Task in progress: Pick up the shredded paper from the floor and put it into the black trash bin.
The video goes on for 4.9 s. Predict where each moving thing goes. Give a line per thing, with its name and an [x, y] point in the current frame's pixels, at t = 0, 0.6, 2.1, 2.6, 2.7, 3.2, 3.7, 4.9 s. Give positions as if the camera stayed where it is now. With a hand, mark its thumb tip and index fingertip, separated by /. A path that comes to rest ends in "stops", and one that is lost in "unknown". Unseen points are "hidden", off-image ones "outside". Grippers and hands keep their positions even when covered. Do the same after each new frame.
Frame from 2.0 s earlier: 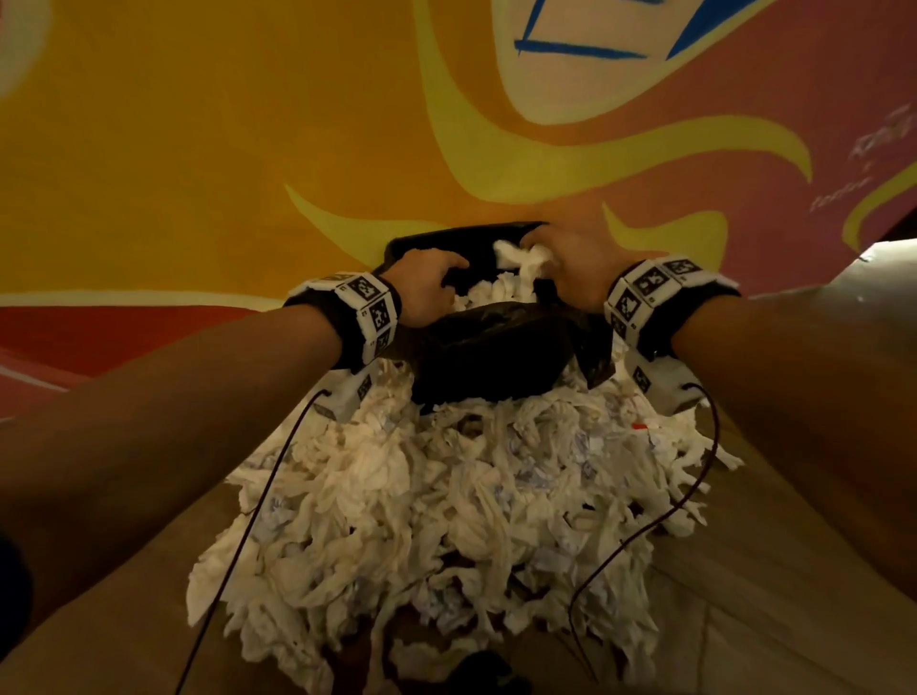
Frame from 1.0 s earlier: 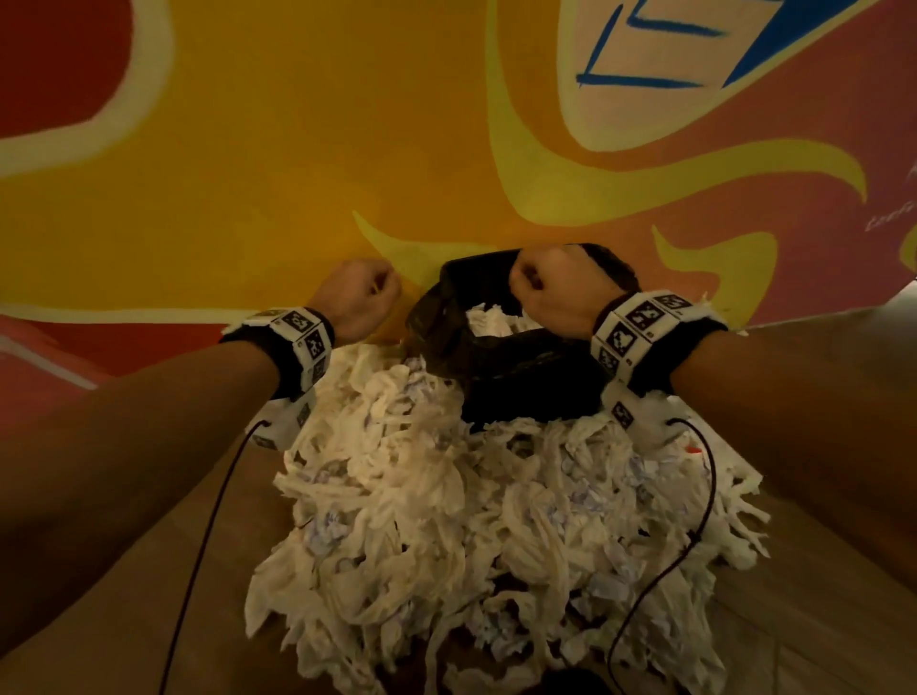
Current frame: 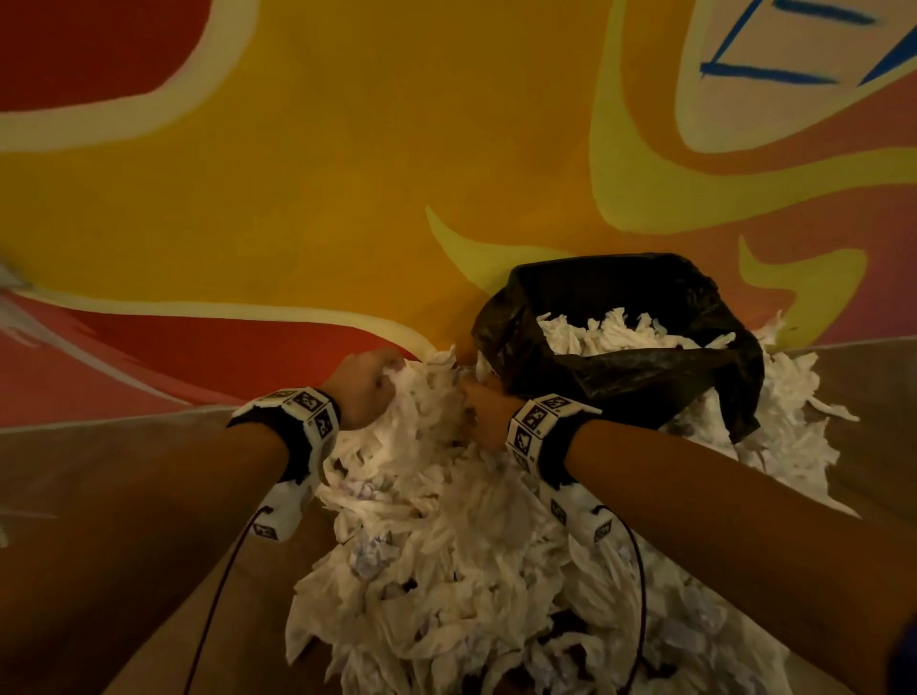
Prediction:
handful of white shredded paper: hidden [370, 354] [336, 322] [337, 319] [346, 332] [315, 349] [311, 409] [294, 367]
handful of white shredded paper: hidden hidden [449, 427] [404, 389] [400, 382] [424, 362] [425, 394] hidden
left hand: [385, 376]/[400, 368] [398, 363]/[381, 370] [349, 332]/[361, 331] [372, 335]/[359, 327] [381, 336]/[369, 338] [336, 366]/[345, 375] [333, 422]/[326, 408] [333, 374]/[319, 382]
right hand: [467, 425]/[460, 388] [454, 406]/[454, 406] [451, 426]/[429, 411] [360, 405]/[374, 398] [361, 391]/[376, 389] [400, 369]/[404, 368] [417, 409]/[432, 412] [379, 429]/[407, 418]

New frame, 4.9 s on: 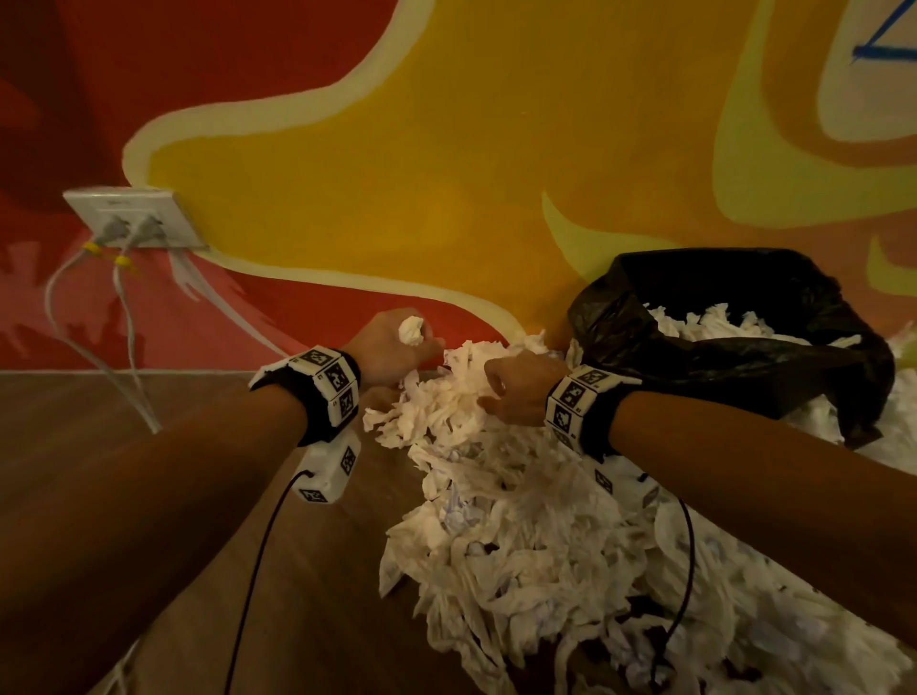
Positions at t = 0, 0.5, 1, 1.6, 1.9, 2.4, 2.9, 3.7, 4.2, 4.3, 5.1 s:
handful of white shredded paper: [411, 331] [425, 339] [512, 331] [658, 272] [712, 294] hidden hidden hidden hidden hidden hidden
handful of white shredded paper: hidden [495, 372] [573, 284] [792, 235] [798, 271] hidden hidden hidden hidden hidden hidden
left hand: [444, 340]/[431, 347] [430, 365]/[436, 360] [546, 354]/[541, 364] [658, 239]/[648, 268] [698, 307]/[706, 267] [700, 319]/[699, 329] [740, 329]/[709, 353] [542, 289]/[524, 312] [419, 362]/[415, 349] [424, 369]/[410, 351] [417, 386]/[418, 391]
right hand: [476, 398]/[502, 390] [481, 382]/[494, 372] [529, 267]/[542, 296] [794, 170]/[764, 197] [809, 280]/[775, 264] [759, 338]/[760, 339] [769, 327]/[746, 339] [604, 288]/[596, 296] [507, 364]/[514, 344] [507, 371]/[519, 347] [509, 381]/[514, 372]

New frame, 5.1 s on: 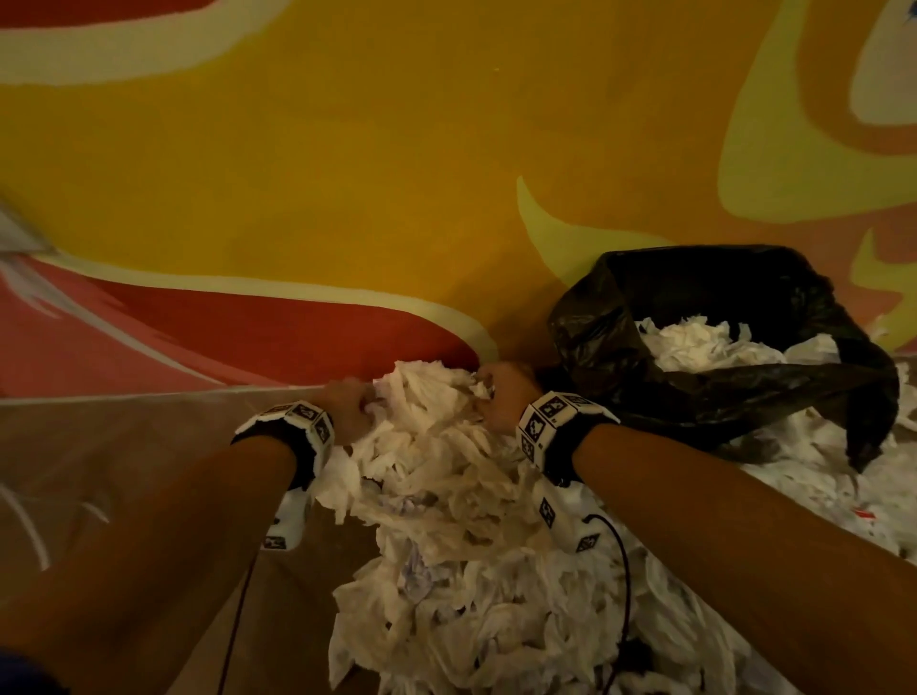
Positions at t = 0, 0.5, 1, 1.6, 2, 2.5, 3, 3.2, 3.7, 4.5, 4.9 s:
handful of white shredded paper: hidden [426, 387] [420, 302] [431, 324] [438, 340] [446, 359] [464, 424] [469, 407] [482, 362] [576, 223] [681, 266]
handful of white shredded paper: hidden [473, 372] [493, 367] [520, 388] [527, 389] [527, 337] [550, 364] [573, 370] [614, 344] [648, 331] [700, 348]
left hand: [367, 406]/[370, 411] [430, 405]/[430, 396] [412, 332]/[424, 355] [436, 440]/[426, 404] [455, 362]/[449, 397] [456, 376]/[467, 392] [472, 445]/[474, 404] [461, 457]/[470, 411] [503, 357]/[477, 370] [581, 210]/[599, 183] [746, 226]/[736, 255]
right hand: [476, 398]/[481, 385] [465, 389]/[476, 376] [485, 395]/[476, 345] [502, 396]/[514, 379] [533, 410]/[522, 378] [543, 338]/[549, 333] [582, 347]/[573, 363] [570, 349]/[624, 381] [606, 368]/[607, 318] [613, 326]/[645, 351] [667, 284]/[668, 263]

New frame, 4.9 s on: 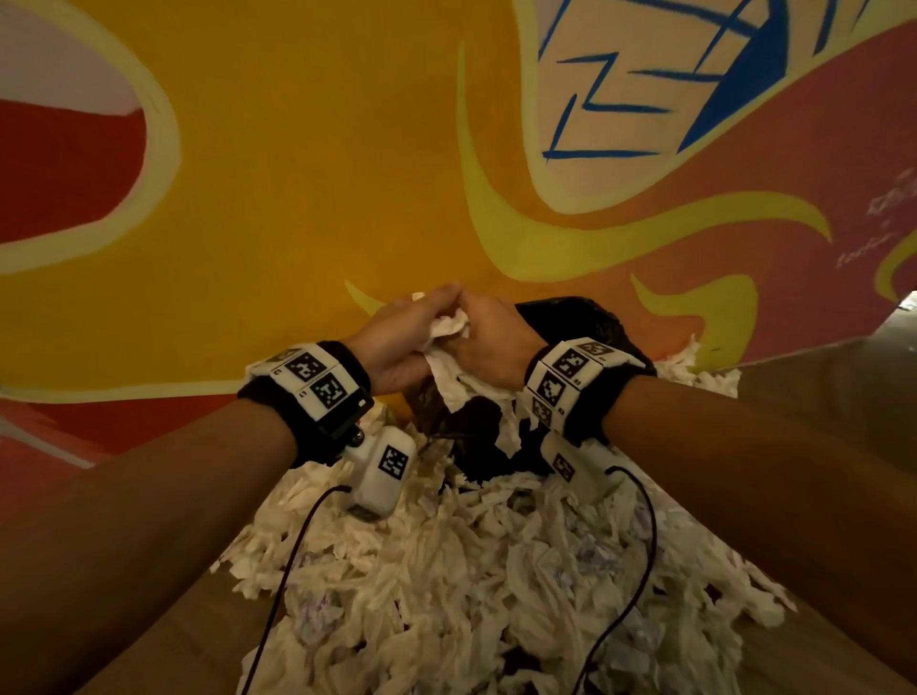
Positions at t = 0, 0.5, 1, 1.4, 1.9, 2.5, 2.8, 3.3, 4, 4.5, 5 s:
handful of white shredded paper: [434, 322] [433, 335] [502, 349] [498, 323] [496, 309] hidden hidden hidden hidden hidden hidden
handful of white shredded paper: [467, 375] [528, 349] [533, 287] [548, 296] [567, 316] [586, 331] [559, 336] hidden hidden hidden hidden
left hand: [458, 291]/[475, 309] [440, 311]/[445, 312] [551, 375]/[530, 374] [522, 340]/[515, 343] [517, 323]/[513, 323] [514, 339]/[508, 359] [501, 369]/[508, 378] [552, 362]/[517, 405] [494, 316]/[489, 367] [316, 354]/[290, 396] [251, 490]/[254, 454]
right hand: [428, 335]/[432, 322] [486, 293]/[497, 286] [494, 272]/[512, 287] [522, 279]/[525, 289] [546, 327]/[549, 322] [595, 348]/[598, 347] [584, 371]/[572, 360] [575, 360]/[597, 377] [524, 323]/[558, 353] [345, 409]/[340, 413] [311, 451]/[299, 430]

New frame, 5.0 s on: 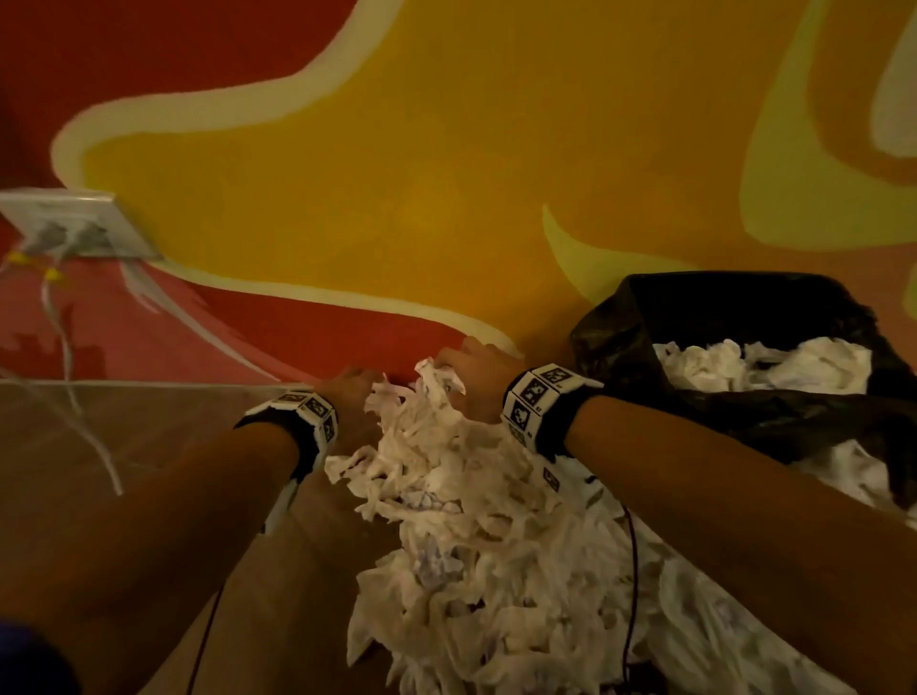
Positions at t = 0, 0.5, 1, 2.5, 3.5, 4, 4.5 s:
handful of white shredded paper: hidden hidden hidden hidden [498, 289] [575, 309] [596, 315]
handful of white shredded paper: hidden [440, 385] [464, 359] [464, 391] [545, 359] [595, 336] [671, 347]
left hand: [378, 413]/[381, 376] [392, 416]/[407, 394] [405, 380]/[390, 407] [407, 407]/[410, 398] [507, 296]/[525, 307] [597, 271]/[590, 300] [628, 276]/[618, 324]
right hand: [451, 393]/[438, 365] [442, 401]/[442, 387] [459, 364]/[454, 345] [466, 394]/[473, 392] [495, 376]/[538, 329] [562, 331]/[553, 326] [620, 308]/[624, 328]

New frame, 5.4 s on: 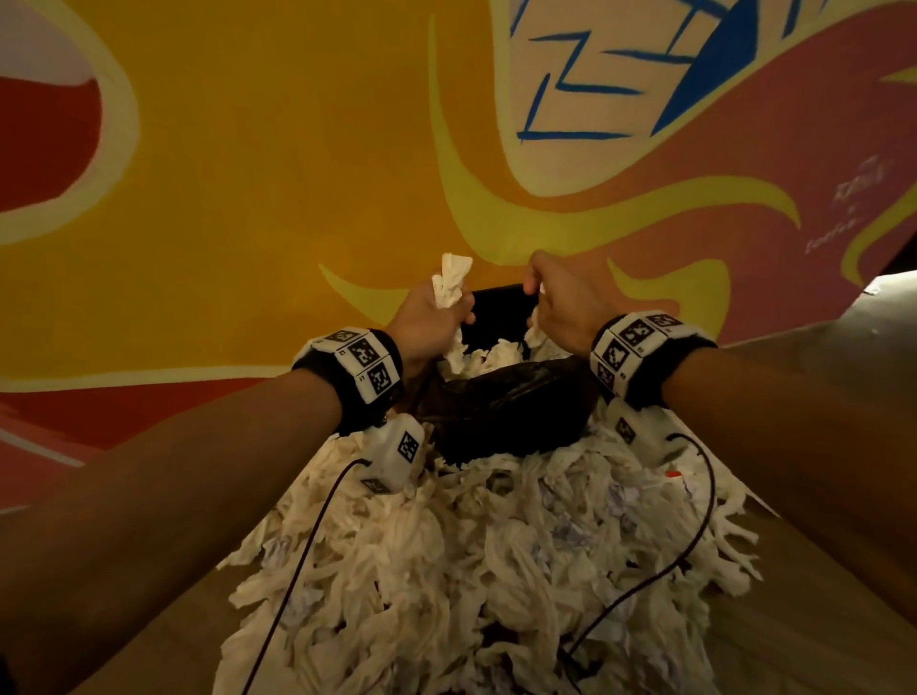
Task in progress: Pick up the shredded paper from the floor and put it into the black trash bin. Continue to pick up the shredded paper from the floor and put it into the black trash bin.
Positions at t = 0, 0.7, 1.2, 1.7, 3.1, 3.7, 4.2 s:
handful of white shredded paper: [451, 285] [502, 350] hidden hidden hidden hidden hidden
handful of white shredded paper: [539, 327] [551, 345] [556, 344] hidden hidden hidden hidden
left hand: [471, 295]/[468, 295] [469, 364]/[495, 356] [515, 346]/[515, 358] [552, 352]/[521, 350] [207, 509]/[211, 499] [210, 545]/[230, 520] [191, 489]/[191, 514]
right hand: [556, 302]/[533, 290] [578, 341]/[567, 334] [578, 343]/[566, 340] [564, 352]/[570, 356] [262, 480]/[260, 481] [239, 555]/[228, 530] [237, 532]/[247, 510]

